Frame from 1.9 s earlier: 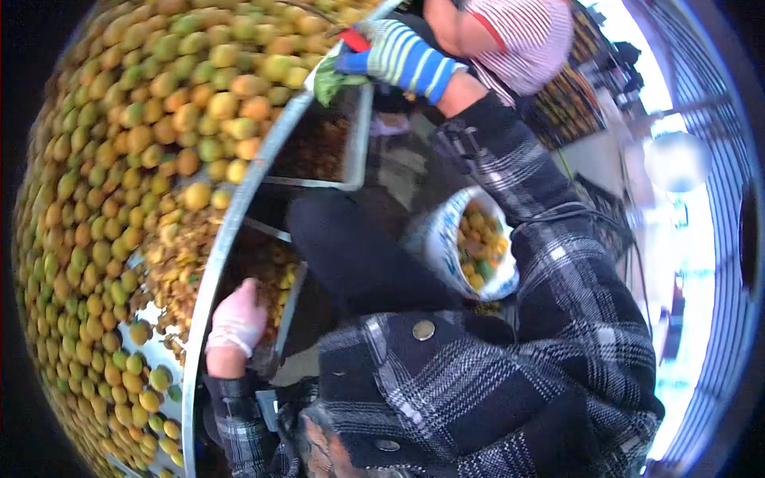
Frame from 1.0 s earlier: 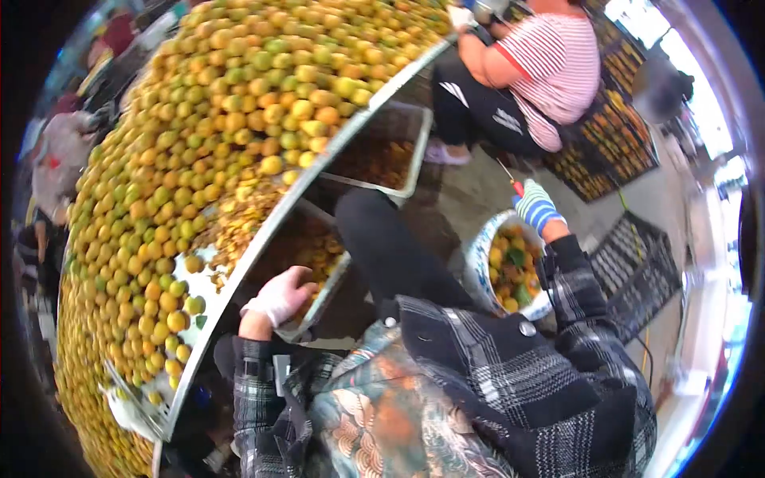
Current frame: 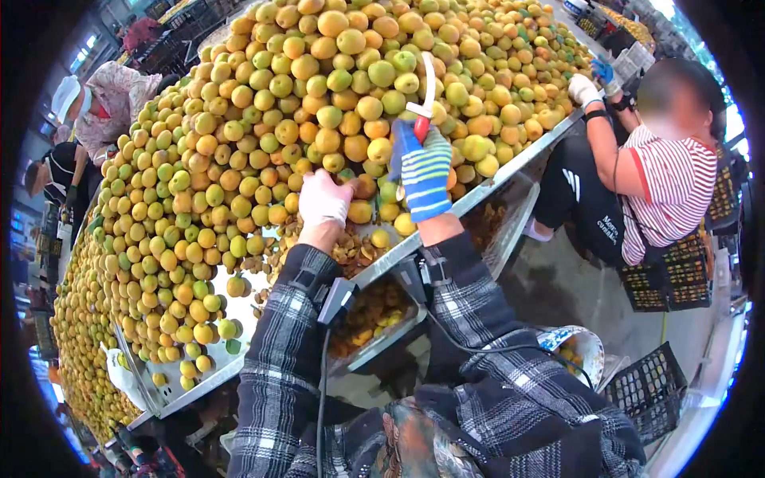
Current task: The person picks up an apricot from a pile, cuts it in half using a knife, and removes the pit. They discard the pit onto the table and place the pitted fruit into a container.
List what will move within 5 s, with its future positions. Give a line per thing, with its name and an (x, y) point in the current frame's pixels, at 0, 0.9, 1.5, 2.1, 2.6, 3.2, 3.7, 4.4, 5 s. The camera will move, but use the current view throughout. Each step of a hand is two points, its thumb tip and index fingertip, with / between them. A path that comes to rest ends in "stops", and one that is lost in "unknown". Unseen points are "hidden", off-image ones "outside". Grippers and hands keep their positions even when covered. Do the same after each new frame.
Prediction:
curved knife with red handle: (424, 108) (299, 223) (264, 223) (267, 240) (268, 240) (278, 251) (280, 251) (285, 245) (286, 246)
yellow-orange apricot: (343, 179) (284, 258) (256, 250) (257, 255) (253, 257) (253, 247) (257, 250) (253, 245) (260, 244)
left hand: (356, 181)/(329, 181) (264, 264)/(279, 228) (250, 263)/(249, 231) (257, 262)/(252, 236) (259, 263)/(249, 241) (249, 257)/(246, 230) (260, 258)/(248, 229) (250, 245)/(254, 224) (260, 243)/(261, 225)
right hand: (393, 117)/(396, 131) (310, 242)/(316, 241) (270, 235)/(277, 240) (269, 253)/(287, 244) (264, 252)/(278, 261) (283, 261)/(295, 254) (285, 266)/(304, 259) (289, 259)/(304, 252) (290, 260)/(305, 252)

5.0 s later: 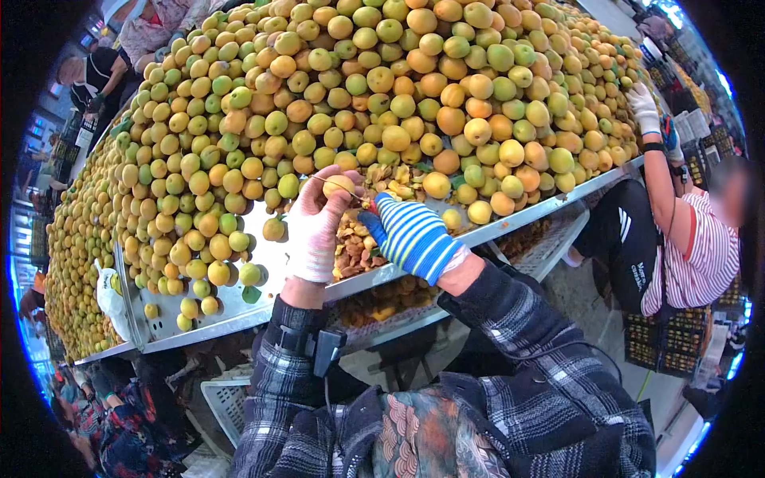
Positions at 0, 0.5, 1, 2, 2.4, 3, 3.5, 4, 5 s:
curved knife with red handle: (361, 200) (359, 204) (351, 207) (371, 176) (441, 138) (443, 138) (439, 139) (372, 183) (378, 164)
yellow-orange apricot: (338, 189) (340, 189) (346, 194) (344, 193) (363, 221) (394, 233) (381, 227) (381, 240) hidden
left hand: (343, 188)/(340, 168) (339, 185)/(348, 176) (341, 194)/(352, 177) (326, 191)/(342, 163) (337, 192)/(364, 197) (358, 191)/(386, 200) (336, 188)/(381, 202) (362, 194)/(396, 217) (287, 230)/(269, 217)
right hand: (364, 217)/(380, 212) (362, 218)/(374, 211) (358, 228)/(361, 234) (360, 207)/(379, 195) (405, 146)/(400, 158) (415, 135)/(412, 166) (422, 126)/(419, 164) (369, 208)/(383, 189) (386, 179)/(399, 179)

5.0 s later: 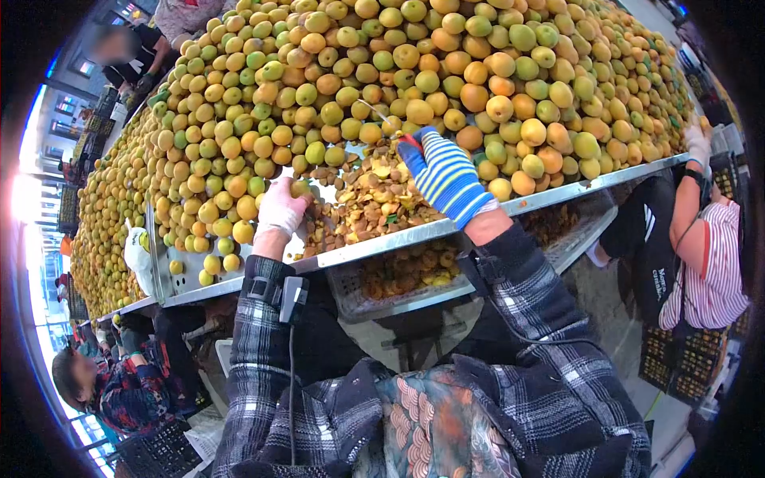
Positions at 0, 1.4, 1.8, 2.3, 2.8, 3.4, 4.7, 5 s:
curved knife with red handle: (396, 131) (375, 152) (372, 149) (377, 167) (376, 168) (378, 169) (385, 162) (410, 126)
yellow-green apricot: (300, 190) (354, 166) (345, 156) (345, 158) (354, 156) (357, 156) (383, 176) (385, 169)
left hand: (310, 194)/(295, 181) (363, 170)/(363, 155) (334, 156)/(350, 135) (338, 154)/(349, 130) (322, 153)/(352, 135) (328, 149)/(367, 143) (375, 176)/(383, 153) (373, 172)/(383, 153)
right hand: (402, 145)/(417, 147) (385, 153)/(384, 188) (382, 150)/(383, 186) (380, 175)/(385, 184) (377, 181)/(395, 181) (376, 182)/(392, 179) (385, 191)/(396, 163) (403, 147)/(404, 149)

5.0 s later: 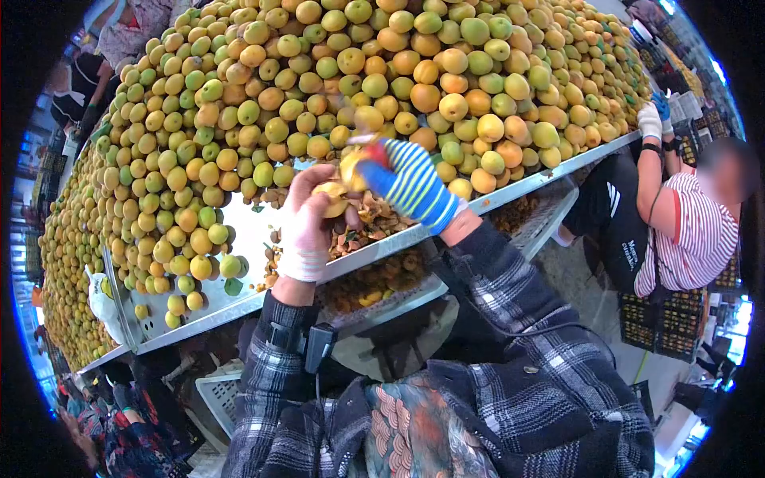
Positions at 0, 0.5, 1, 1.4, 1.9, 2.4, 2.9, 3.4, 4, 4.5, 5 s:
curved knife with red handle: (362, 139) (333, 175) (426, 111) (420, 112) (411, 123) (318, 188) (318, 221) (346, 146) (353, 106) (320, 164) (317, 174)
yellow-green apricot: (339, 188) (312, 194) (361, 219) (367, 215) (356, 215) (322, 199) (323, 232) (333, 229) hidden hidden hidden
yellow apricot: (368, 118) (368, 118) (368, 118) (368, 118) (368, 118) (368, 118) (368, 118) (368, 118) (358, 122) (303, 188) (301, 192)
left hand: (327, 193)/(335, 170) (282, 179)/(308, 167) (322, 180)/(366, 201) (331, 177)/(364, 187) (323, 180)/(348, 191) (288, 171)/(321, 167) (301, 173)/(332, 184) (323, 205)/(343, 216) (388, 296)/(385, 287) (272, 184)/(304, 172) (285, 183)/(302, 168)
right hand: (357, 162)/(357, 163) (327, 199)/(351, 188) (394, 113)/(397, 154) (384, 115)/(379, 143) (394, 111)/(393, 154) (324, 206)/(322, 180) (330, 228)/(323, 206) (333, 171)/(348, 166) (354, 134)/(378, 113) (313, 189)/(327, 167) (321, 204)/(322, 189)

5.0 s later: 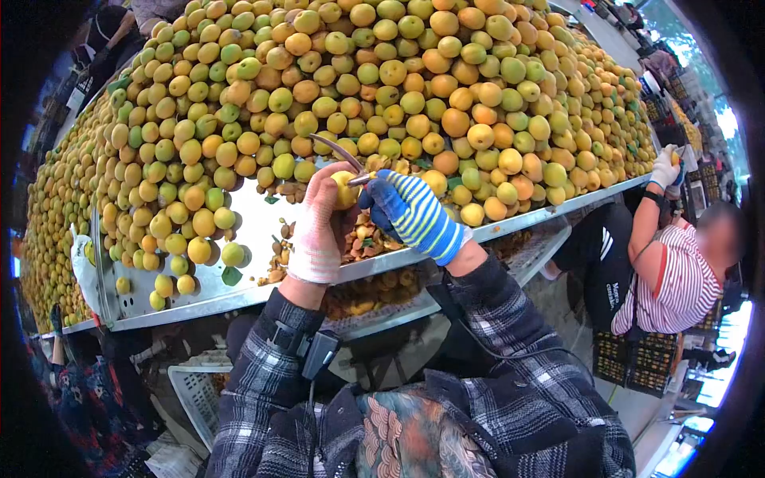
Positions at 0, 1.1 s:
left hand: (329, 178)/(344, 166) (334, 184)/(330, 154)

